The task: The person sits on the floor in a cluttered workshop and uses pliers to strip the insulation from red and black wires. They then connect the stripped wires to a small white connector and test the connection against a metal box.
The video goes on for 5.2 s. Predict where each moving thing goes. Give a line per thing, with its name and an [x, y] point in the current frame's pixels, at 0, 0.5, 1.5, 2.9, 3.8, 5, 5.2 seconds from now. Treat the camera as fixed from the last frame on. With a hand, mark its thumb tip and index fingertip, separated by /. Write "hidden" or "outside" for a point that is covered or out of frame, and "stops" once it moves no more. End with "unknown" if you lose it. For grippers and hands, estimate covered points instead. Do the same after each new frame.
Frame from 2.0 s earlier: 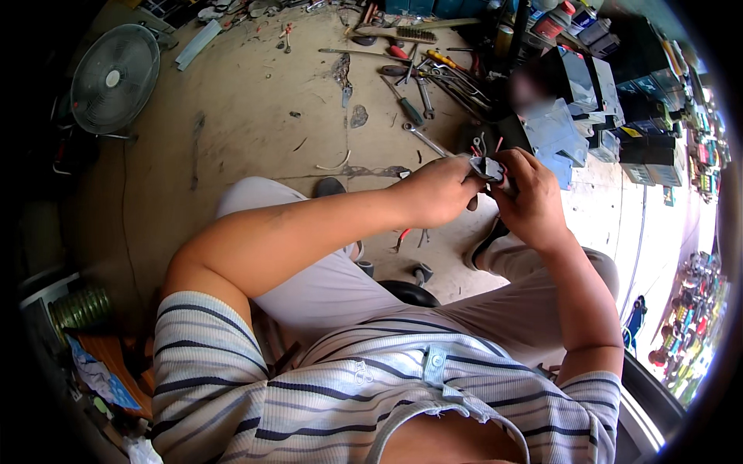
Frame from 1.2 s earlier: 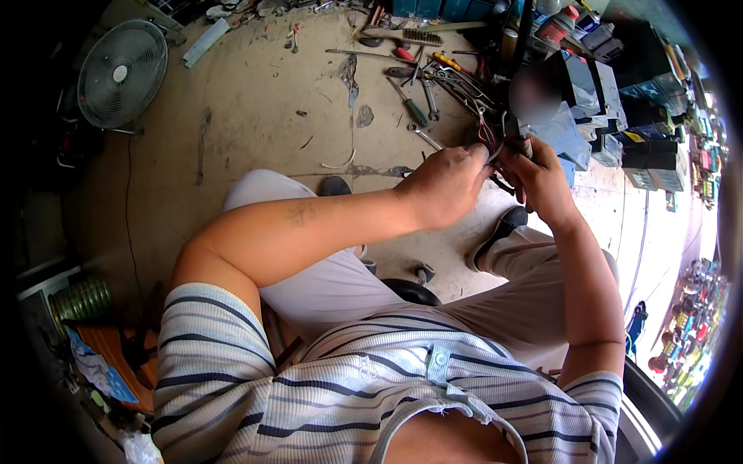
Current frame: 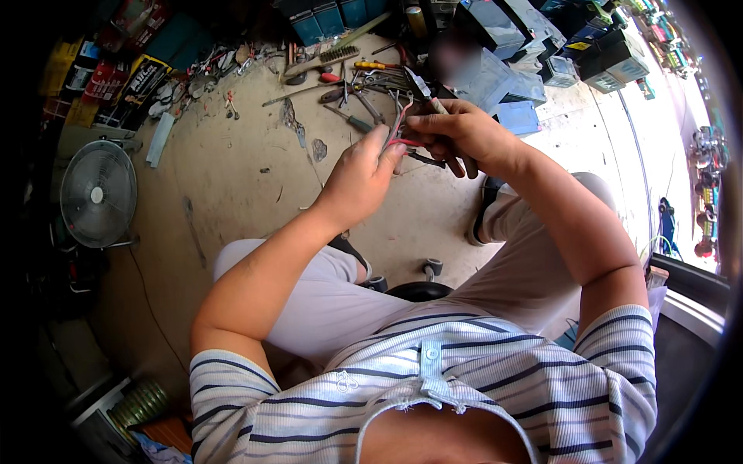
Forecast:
bundle of red and black wires: [395, 132] [390, 121] [366, 108] [343, 105] [325, 126] [323, 131] [330, 131]
red-handled cutting pliers: [443, 117] [469, 113] [464, 112] [450, 105] [438, 141] [429, 138] [429, 137]
left hand: [399, 147]/[393, 148] [390, 141]/[382, 141] [341, 105]/[366, 130] [321, 92]/[348, 111] [307, 90]/[332, 100] [306, 90]/[330, 98] [314, 87]/[333, 98]
right hand: [414, 119]/[417, 132] [437, 105]/[442, 114] [436, 110]/[439, 116] [421, 107]/[435, 122] [410, 140]/[420, 160] [399, 150]/[412, 159] [401, 148]/[413, 157]

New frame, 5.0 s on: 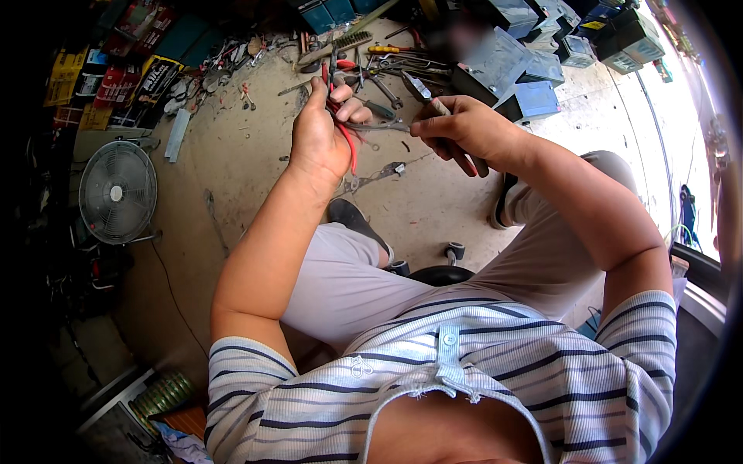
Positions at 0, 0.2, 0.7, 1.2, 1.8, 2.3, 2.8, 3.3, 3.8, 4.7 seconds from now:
bundle of red and black wires: [337, 114] [343, 114] [304, 104] [312, 102] [316, 105] stops
red-handled cutting pliers: [445, 117] [445, 116] [432, 126] [424, 130] stops
left hand: [318, 75]/[342, 81] [326, 71]/[345, 81] [278, 72]/[297, 78] [290, 67]/[305, 83] [295, 69]/[309, 86] [296, 70]/[311, 89] [296, 70]/[313, 87] [294, 73]/[315, 80] stops

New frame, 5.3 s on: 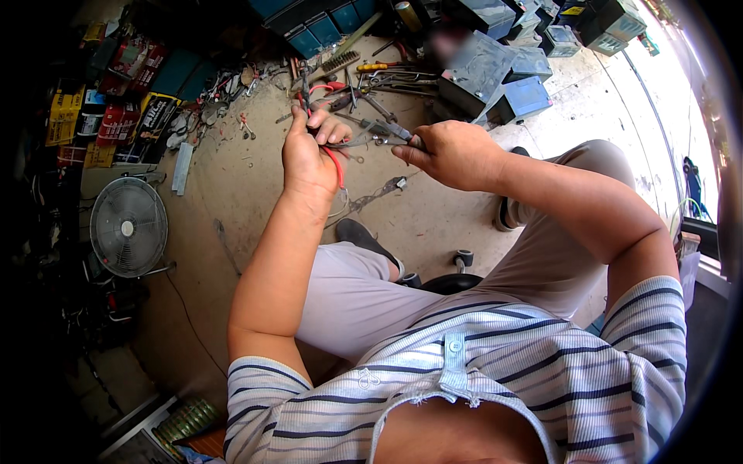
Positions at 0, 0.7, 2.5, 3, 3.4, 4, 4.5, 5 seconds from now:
red-handled cutting pliers: [413, 140] [417, 132] [425, 160] [425, 156] stops
left hand: [295, 103]/[311, 121] [303, 101]/[322, 107] stops
right hand: [400, 154]/[431, 158] [401, 143]/[426, 143] [399, 172]/[425, 183] [403, 168]/[432, 177] [404, 171]/[432, 177] stops

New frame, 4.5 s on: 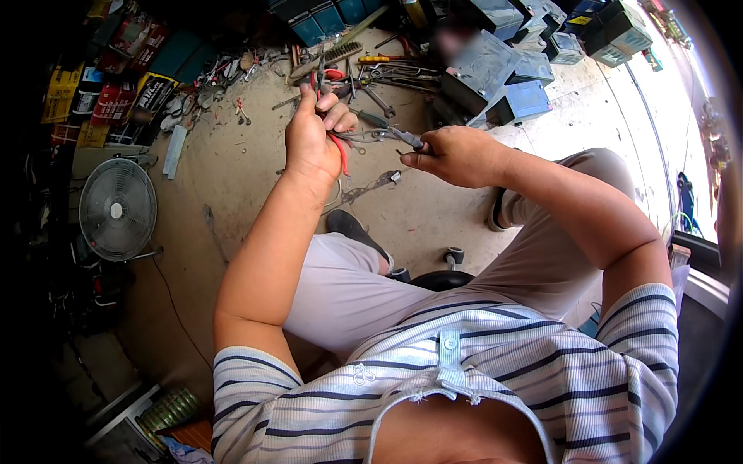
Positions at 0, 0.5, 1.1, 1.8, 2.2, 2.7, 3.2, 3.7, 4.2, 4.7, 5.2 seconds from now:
bundle of red and black wires: [324, 117] [323, 117] [317, 115] [318, 119] [321, 119] [325, 121] [349, 107] [388, 103] [366, 92] [356, 87] [359, 88]
red-handled cutting pliers: [421, 146] [421, 145] [421, 144] [426, 131] [434, 135] [432, 144] [437, 131] [449, 124] stops
left hand: [304, 83]/[326, 90] [302, 83]/[326, 90] [297, 82]/[319, 89] [298, 80]/[320, 88] [301, 83]/[321, 89] [309, 81]/[327, 89] [332, 83]/[362, 99] [384, 107]/[394, 117] [364, 94]/[375, 109] [357, 89]/[366, 104] [362, 96]/[372, 98]
right hand: [407, 162]/[433, 168] [408, 162]/[434, 168] [409, 158]/[438, 165] [410, 141]/[436, 144] [419, 146]/[444, 148] [418, 157]/[443, 160] [418, 143]/[444, 146] [432, 136]/[455, 138] stops

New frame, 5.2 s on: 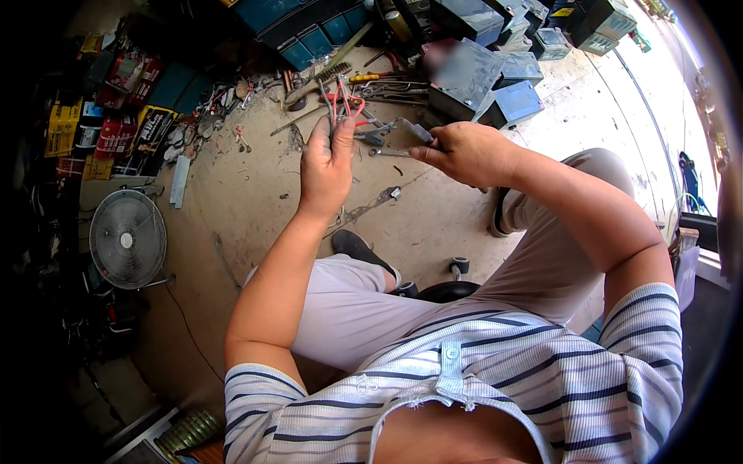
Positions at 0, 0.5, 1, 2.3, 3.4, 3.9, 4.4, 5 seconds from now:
bundle of red and black wires: [344, 115] [345, 116] [346, 117] [350, 119] [384, 146] [399, 166] [386, 158] [393, 179]
red-handled cutting pliers: [433, 140] [432, 140] [432, 140] [433, 139] [441, 149] [448, 167] [447, 163] [465, 77]
left hand: [347, 123]/[358, 123] [349, 121]/[358, 122] [351, 122]/[358, 126] [356, 125]/[358, 127] [405, 168]/[379, 155] [409, 190]/[391, 170] [397, 180]/[376, 164] [403, 196]/[389, 179]
right hand: [414, 154]/[444, 158] [414, 153]/[441, 155] [415, 153]/[443, 155] [418, 152]/[446, 155] [432, 163]/[457, 166] [452, 180]/[465, 173] [464, 172]/[464, 171] [456, 91]/[470, 96]

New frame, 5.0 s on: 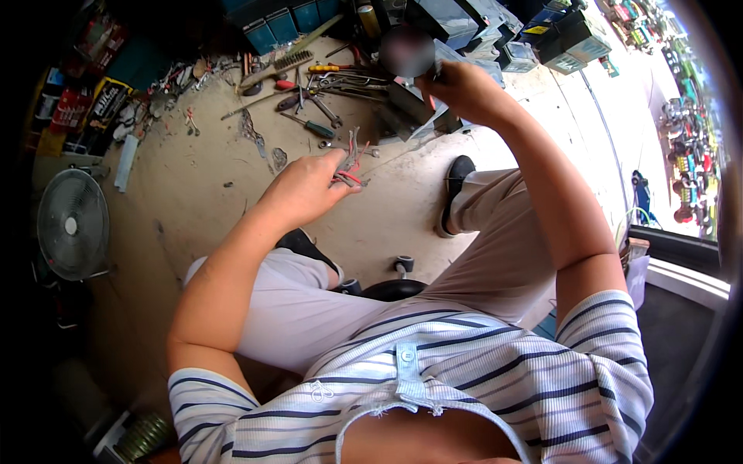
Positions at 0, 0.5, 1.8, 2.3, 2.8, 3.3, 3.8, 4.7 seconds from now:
bundle of red and black wires: [347, 169] [358, 177] [363, 179] stops
red-handled cutting pliers: [434, 74] [471, 37] [467, 63] [465, 52] [482, 26] [467, 48] [464, 46] [459, 48]
left hand: [356, 187]/[343, 169] [361, 200]/[346, 181] [364, 202]/[345, 186] [364, 205]/[349, 184] [362, 207]/[349, 185] [361, 207]/[350, 184] [365, 206]/[348, 187] [364, 207]/[347, 191]
right hand: [424, 86]/[436, 94] [466, 27]/[460, 37] [459, 67]/[461, 63] [458, 60]/[459, 54] [473, 32]/[471, 36] [461, 64]/[463, 65] [457, 65]/[460, 69] [460, 41]/[445, 29]

